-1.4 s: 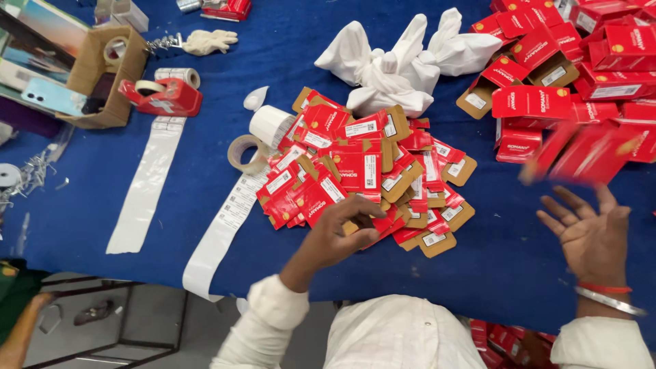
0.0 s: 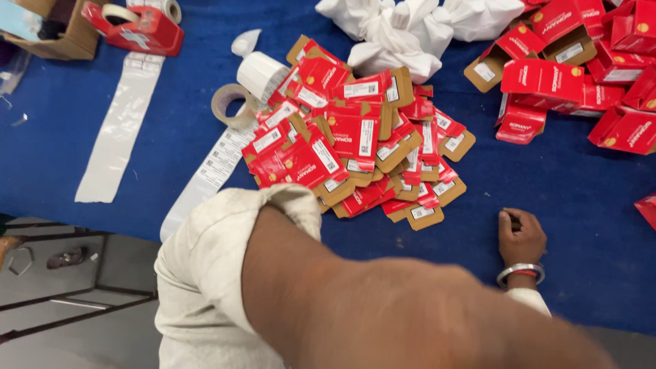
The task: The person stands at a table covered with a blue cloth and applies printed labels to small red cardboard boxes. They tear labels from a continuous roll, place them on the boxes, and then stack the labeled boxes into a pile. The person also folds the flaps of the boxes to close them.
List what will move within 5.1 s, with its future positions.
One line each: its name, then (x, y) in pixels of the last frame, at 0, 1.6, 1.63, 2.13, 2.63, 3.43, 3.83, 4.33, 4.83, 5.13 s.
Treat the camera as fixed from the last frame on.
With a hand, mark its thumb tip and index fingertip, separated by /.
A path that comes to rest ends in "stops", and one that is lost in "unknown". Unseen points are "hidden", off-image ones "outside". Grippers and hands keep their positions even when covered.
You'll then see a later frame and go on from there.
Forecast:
red cardboard box: (273, 156) (273, 156) (273, 156) (273, 156) (273, 156) (273, 156) (273, 156) (273, 154) (271, 144) (239, 120)
left hand: (482, 320)/(534, 339) (382, 329)/(394, 334) (382, 330)/(394, 333) (374, 327)/(380, 330) (445, 358)/(449, 364) (481, 349)/(477, 356) (367, 326)/(359, 307) (275, 188)/(264, 133) (278, 180)/(266, 127) (252, 151)/(220, 100)
right hand: (503, 214)/(506, 214) (512, 218)/(516, 218) (513, 212)/(517, 212) (514, 204)/(517, 204) (507, 207)/(511, 207) (502, 204)/(505, 203) (501, 208)/(503, 207) (502, 217)/(504, 216) stops

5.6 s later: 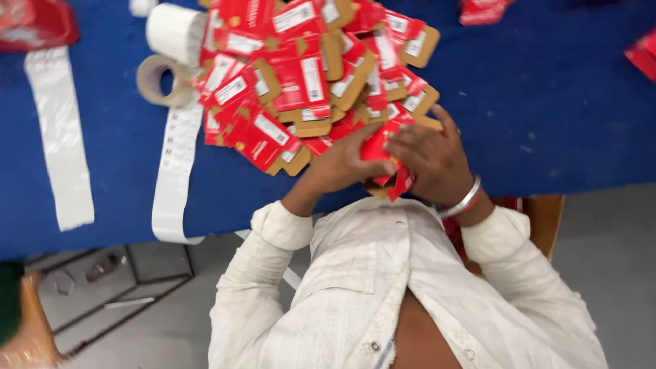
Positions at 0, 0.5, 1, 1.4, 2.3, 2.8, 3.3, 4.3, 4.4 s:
red cardboard box: (392, 152) (422, 153) (421, 153) (415, 162) (408, 154) (419, 158) (431, 154) (465, 117) (549, 8)
red cardboard box: (258, 138) (258, 138) (258, 138) (258, 138) (258, 138) (258, 138) (258, 138) (270, 155) (269, 162)
left hand: (384, 164)/(379, 124) (403, 150)/(413, 130) (401, 158)/(407, 125) (398, 168)/(397, 140) (400, 154)/(392, 147) (408, 159)/(405, 146) (415, 155)/(414, 149) (295, 181)/(263, 124) (292, 191)/(267, 133)
right hand: (388, 167)/(391, 143) (432, 166)/(426, 130) (399, 183)/(445, 119) (422, 164)/(423, 139) (411, 146)/(413, 134) (423, 159)/(414, 145) (436, 155)/(435, 152) (486, 135)/(484, 118) (581, 58)/(559, 53)

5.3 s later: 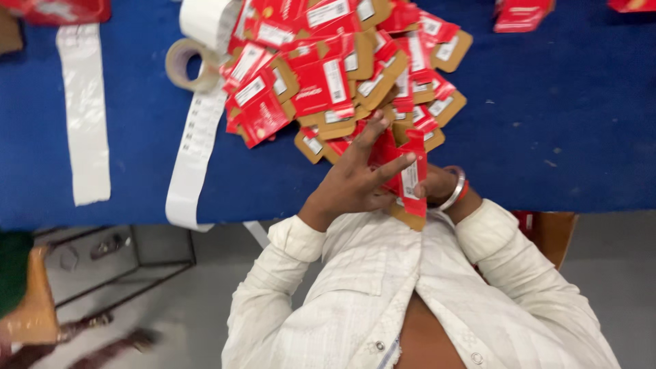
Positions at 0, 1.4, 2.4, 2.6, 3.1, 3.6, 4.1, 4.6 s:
red cardboard box: (398, 169) (418, 149) (415, 154) (412, 154) (419, 152) (444, 169) hidden hidden
red cardboard box: (259, 110) (259, 110) (259, 110) (259, 110) (259, 110) (259, 110) (268, 91) (421, 149)
left hand: (398, 196)/(416, 162) (414, 147)/(411, 130) (413, 151)/(414, 140) (414, 148)/(415, 140) (422, 146)/(414, 138) (328, 122)/(300, 70) (296, 133)/(246, 59) (385, 123)/(400, 117)
right hand: (417, 192)/(363, 161) (438, 151)/(430, 134) (438, 150)/(425, 134) (434, 150)/(430, 139) (432, 151)/(432, 133) (457, 173)/(455, 157) (531, 121)/(517, 110) (409, 160)/(423, 126)

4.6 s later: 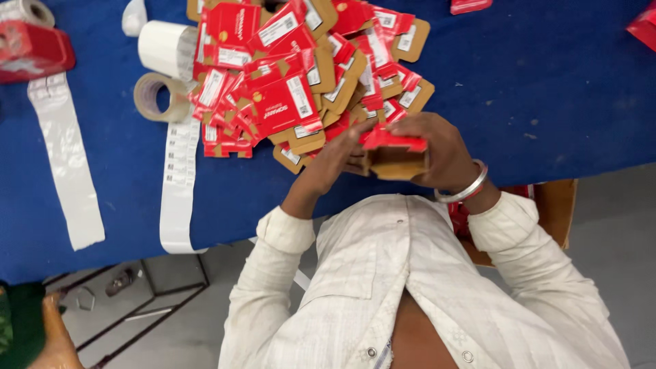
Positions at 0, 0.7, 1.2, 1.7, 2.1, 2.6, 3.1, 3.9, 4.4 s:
red cardboard box: (395, 152) (407, 151) (426, 150) (415, 152) (420, 145) (415, 157) (414, 150) (417, 146) hidden
left hand: (355, 132)/(372, 120) (397, 144)/(403, 112) (431, 179)/(417, 133) (417, 153)/(410, 135) (415, 154)/(410, 150) (407, 152)/(406, 141) (401, 145)/(403, 142) (344, 130)/(324, 91) (287, 99)/(243, 61)
right hand: (385, 165)/(393, 130) (396, 180)/(434, 109) (400, 163)/(458, 125) (423, 147)/(421, 137) (429, 140)/(429, 131) (449, 160)/(422, 139) (423, 151)/(420, 146) (425, 166)/(427, 131) (470, 95)/(461, 69)

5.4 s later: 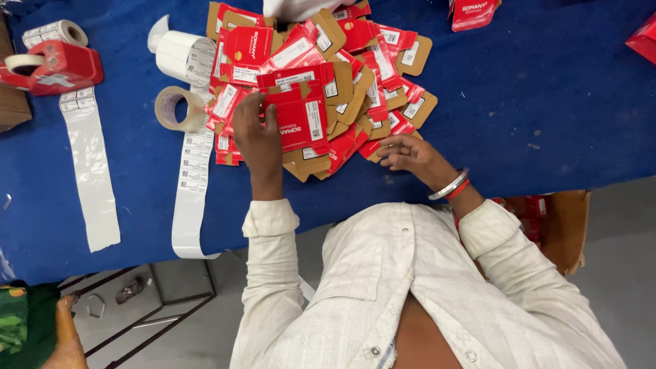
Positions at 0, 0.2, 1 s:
red cardboard box: (297, 123) (298, 129) (357, 158)
left hand: (270, 105)/(262, 94) (270, 113)/(262, 99) (341, 150)/(330, 127)
right hand: (390, 158)/(382, 144) (392, 156)/(383, 143) (373, 162)/(367, 142)

